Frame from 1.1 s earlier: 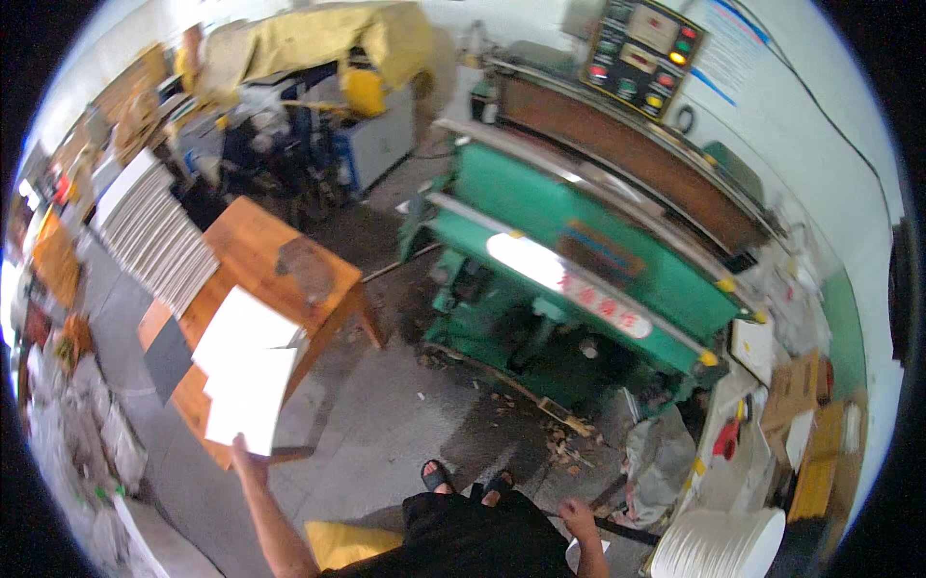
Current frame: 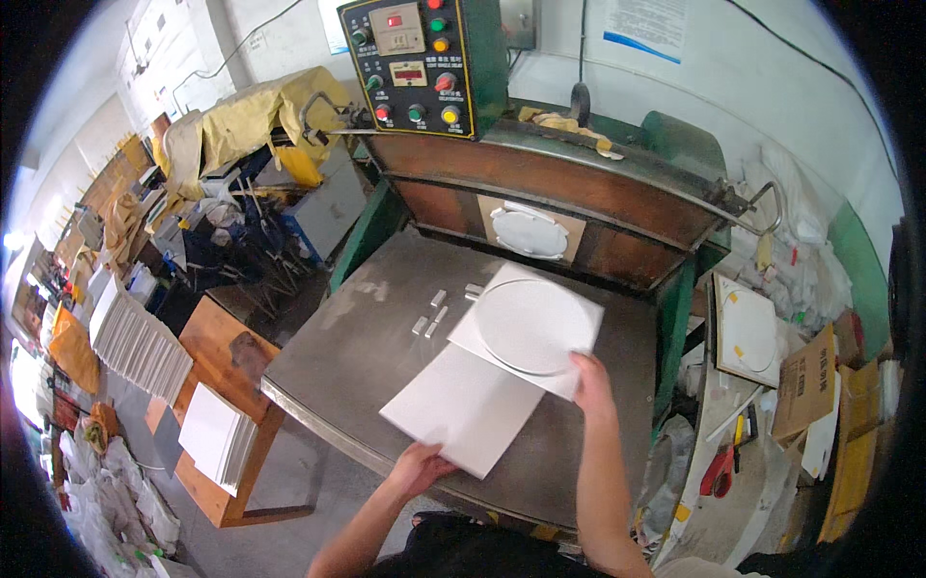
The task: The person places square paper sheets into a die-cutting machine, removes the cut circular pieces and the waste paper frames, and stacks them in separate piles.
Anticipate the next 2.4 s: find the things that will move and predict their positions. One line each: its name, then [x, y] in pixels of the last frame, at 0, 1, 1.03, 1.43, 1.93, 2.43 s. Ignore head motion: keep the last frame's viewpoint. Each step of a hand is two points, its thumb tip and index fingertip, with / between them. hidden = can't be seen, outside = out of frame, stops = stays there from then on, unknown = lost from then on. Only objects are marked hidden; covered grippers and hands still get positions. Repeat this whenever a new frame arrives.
uncut white square paper sheet: [463, 409] [484, 343] [486, 344] [504, 373] stops
white paper circle: [535, 327] [588, 522] [585, 520] [575, 547] hidden outside
white square paper frame with circular cutout: [530, 328] [588, 520] [585, 518] [592, 575] hidden hidden
left hand: [442, 443]/[452, 433] [544, 379]/[546, 362] [549, 387]/[551, 372] [537, 517]/[549, 512] outside outside
right hand: [576, 356]/[569, 351] [593, 577]/[597, 569] outside/[592, 572] outside outside outside

